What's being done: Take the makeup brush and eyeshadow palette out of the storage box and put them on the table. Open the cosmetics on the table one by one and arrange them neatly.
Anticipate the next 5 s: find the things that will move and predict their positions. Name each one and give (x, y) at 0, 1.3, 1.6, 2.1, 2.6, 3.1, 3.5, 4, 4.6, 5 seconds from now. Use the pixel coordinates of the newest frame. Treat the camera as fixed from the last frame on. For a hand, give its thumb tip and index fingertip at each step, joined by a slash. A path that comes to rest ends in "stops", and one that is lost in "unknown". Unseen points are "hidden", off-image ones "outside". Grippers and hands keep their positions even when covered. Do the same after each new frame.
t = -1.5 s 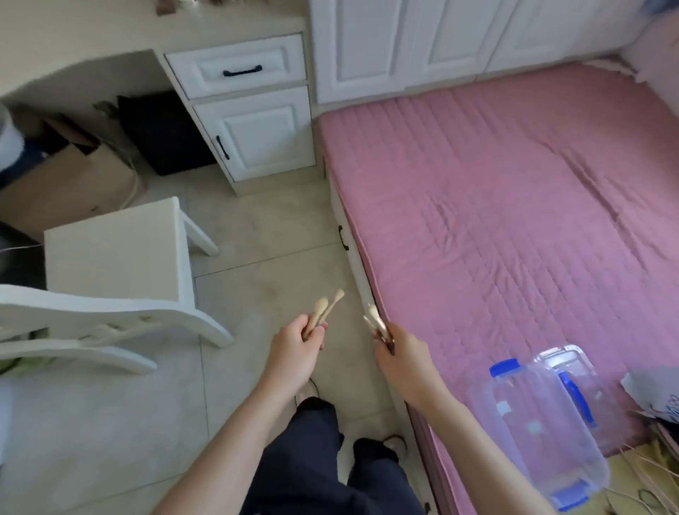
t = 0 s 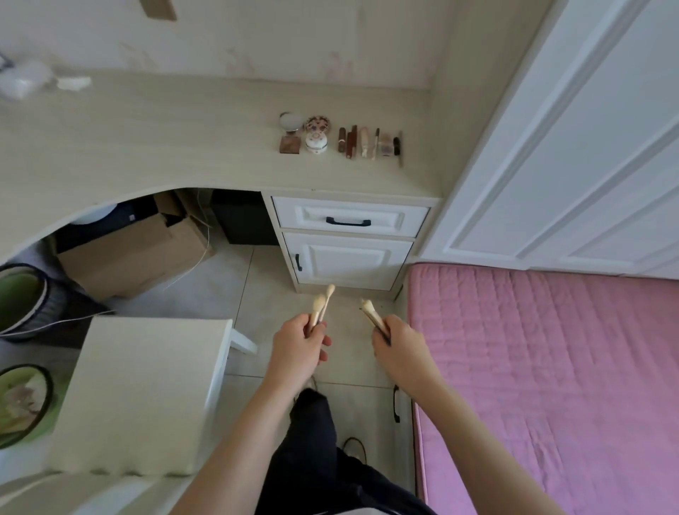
bunch of larger makeup brushes: (316, 316) (382, 145) (398, 142) (413, 151) (414, 156) (404, 145) stops
bunch of slimmer makeup brushes: (380, 324) (414, 154) (426, 151) (430, 152) (420, 158) (417, 152) stops
left hand: (320, 321)/(327, 324) (388, 140)/(387, 142) (405, 139)/(400, 142) (416, 144)/(411, 147) (409, 148)/(401, 144) (395, 128)/(399, 133) (352, 105)/(355, 110) (287, 108)/(289, 112) (280, 114)/(279, 116) (287, 124)/(282, 126)
right hand: (377, 331)/(381, 343) (408, 144)/(404, 149) (418, 140)/(416, 146) (419, 149)/(418, 150) (428, 143)/(431, 146) (423, 133)/(424, 138) (384, 110)/(387, 111) (320, 113)/(322, 111) (287, 120)/(306, 111) (290, 135)/(304, 120)

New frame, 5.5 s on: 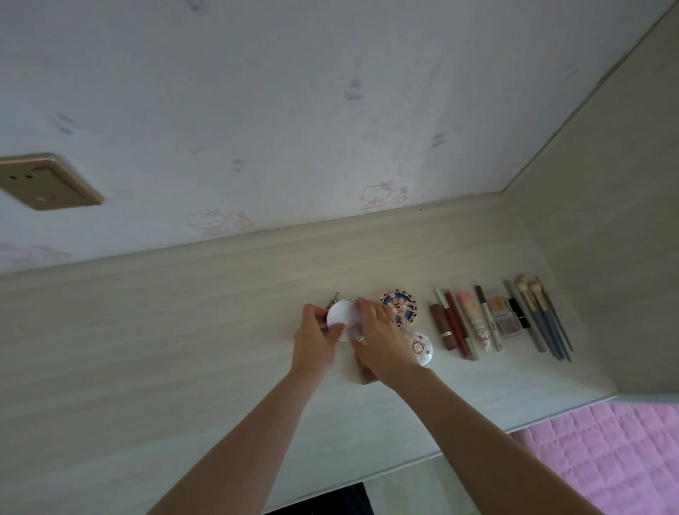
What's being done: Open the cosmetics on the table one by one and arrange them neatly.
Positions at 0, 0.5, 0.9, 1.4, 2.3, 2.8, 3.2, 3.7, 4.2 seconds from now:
silver compact with white lid and ring: (346, 321) (300, 297) (268, 299) (249, 326) (174, 449) (158, 451) (155, 447) stops
left hand: (339, 325)/(328, 318) (289, 296)/(289, 286) (266, 318)/(266, 288) (257, 353)/(244, 310) (183, 475)/(169, 420) (169, 477)/(153, 418) (166, 469)/(147, 420) (165, 468)/(148, 412) (167, 456)/(143, 405)
right hand: (355, 334)/(359, 300) (304, 319)/(307, 276) (270, 316)/(276, 280) (264, 338)/(257, 306) (170, 462)/(172, 418) (152, 474)/(158, 427) (152, 465)/(154, 418) (164, 469)/(127, 427) (154, 467)/(122, 441)

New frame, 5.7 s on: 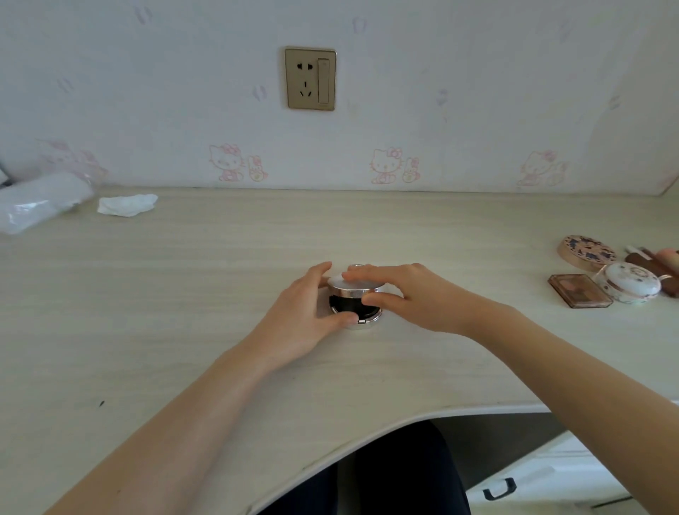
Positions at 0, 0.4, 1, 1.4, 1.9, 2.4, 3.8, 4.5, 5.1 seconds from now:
silver compact with white lid and ring: (355, 302) (354, 297) (356, 296) (340, 270) (314, 232) (311, 218) stops
left hand: (358, 315)/(333, 259) (354, 312)/(325, 282) (355, 321)/(350, 289) (335, 290)/(336, 268) (307, 247)/(306, 232) (302, 231)/(304, 220) (494, 276)/(500, 263) (571, 236)/(541, 233) (582, 245)/(560, 250)
right hand: (364, 294)/(345, 273) (358, 263)/(340, 260) (362, 316)/(367, 284) (349, 286)/(347, 270) (322, 245)/(321, 232) (319, 230)/(319, 211) (568, 272)/(558, 256) (602, 241)/(616, 250) (593, 243)/(605, 256)

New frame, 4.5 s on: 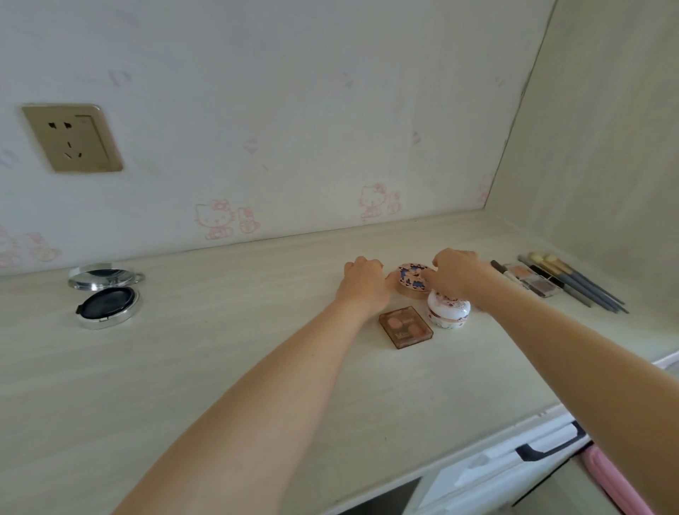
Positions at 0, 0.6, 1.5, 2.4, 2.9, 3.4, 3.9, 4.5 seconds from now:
rose-gold compact with blue pattern: (415, 279) (414, 275) (342, 265) (137, 362) (114, 380) (118, 388) (121, 392) (136, 400)
left hand: (396, 269)/(377, 267) (410, 274)/(398, 280) (328, 268)/(327, 250) (144, 402)/(133, 343) (120, 414)/(133, 353) (128, 428)/(135, 358) (140, 428)/(133, 358) (146, 441)/(156, 365)
right hand: (425, 267)/(441, 273) (419, 270)/(434, 280) (357, 254)/(359, 246) (175, 346)/(176, 343) (113, 415)/(120, 362) (117, 424)/(122, 362) (153, 354)/(133, 346) (152, 357)/(137, 355)

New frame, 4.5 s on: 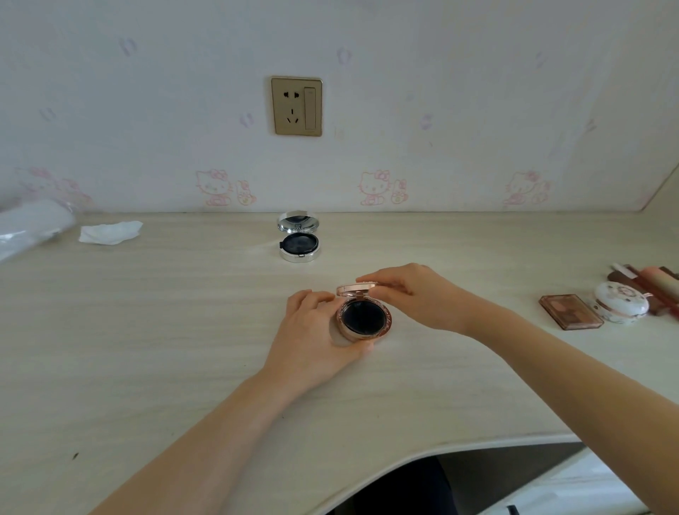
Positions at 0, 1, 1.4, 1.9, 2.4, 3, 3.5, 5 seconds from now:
rose-gold compact with blue pattern: (363, 316) (363, 315) (363, 314) (362, 289) (352, 256) (345, 246) stops
left hand: (378, 347)/(361, 296) (371, 333)/(350, 295) (374, 337)/(351, 312) (361, 302)/(354, 289) (342, 282)/(336, 276) (334, 271)/(329, 268) (339, 265)/(332, 266) (574, 295)/(568, 280)
right hand: (369, 288)/(352, 285) (372, 273)/(366, 257) (374, 328)/(378, 299) (365, 306)/(366, 278) (354, 269)/(354, 253) (349, 259)/(351, 241) (351, 259)/(354, 240) (642, 297)/(634, 280)

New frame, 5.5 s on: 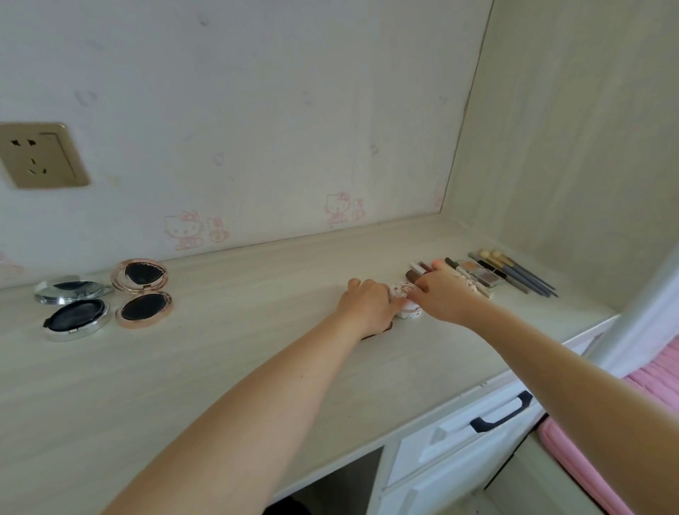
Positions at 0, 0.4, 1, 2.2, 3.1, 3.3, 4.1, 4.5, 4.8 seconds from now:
small white ornate compact: (405, 299) (408, 299) (364, 290) (95, 358) (106, 377) (105, 375) (146, 392) (159, 394) (162, 394)
left hand: (399, 300)/(383, 310) (410, 305)/(394, 292) (361, 301)/(361, 269) (69, 369)/(103, 340) (86, 383)/(109, 362) (83, 382)/(112, 356) (147, 417)/(133, 383) (158, 424)/(153, 386) (159, 425)/(154, 387)
right hand: (408, 286)/(422, 302) (411, 294)/(419, 291) (371, 285)/(365, 281) (107, 339)/(112, 357) (71, 406)/(89, 349) (74, 401)/(88, 345) (135, 354)/(136, 344) (154, 342)/(145, 340) (151, 334)/(143, 338)

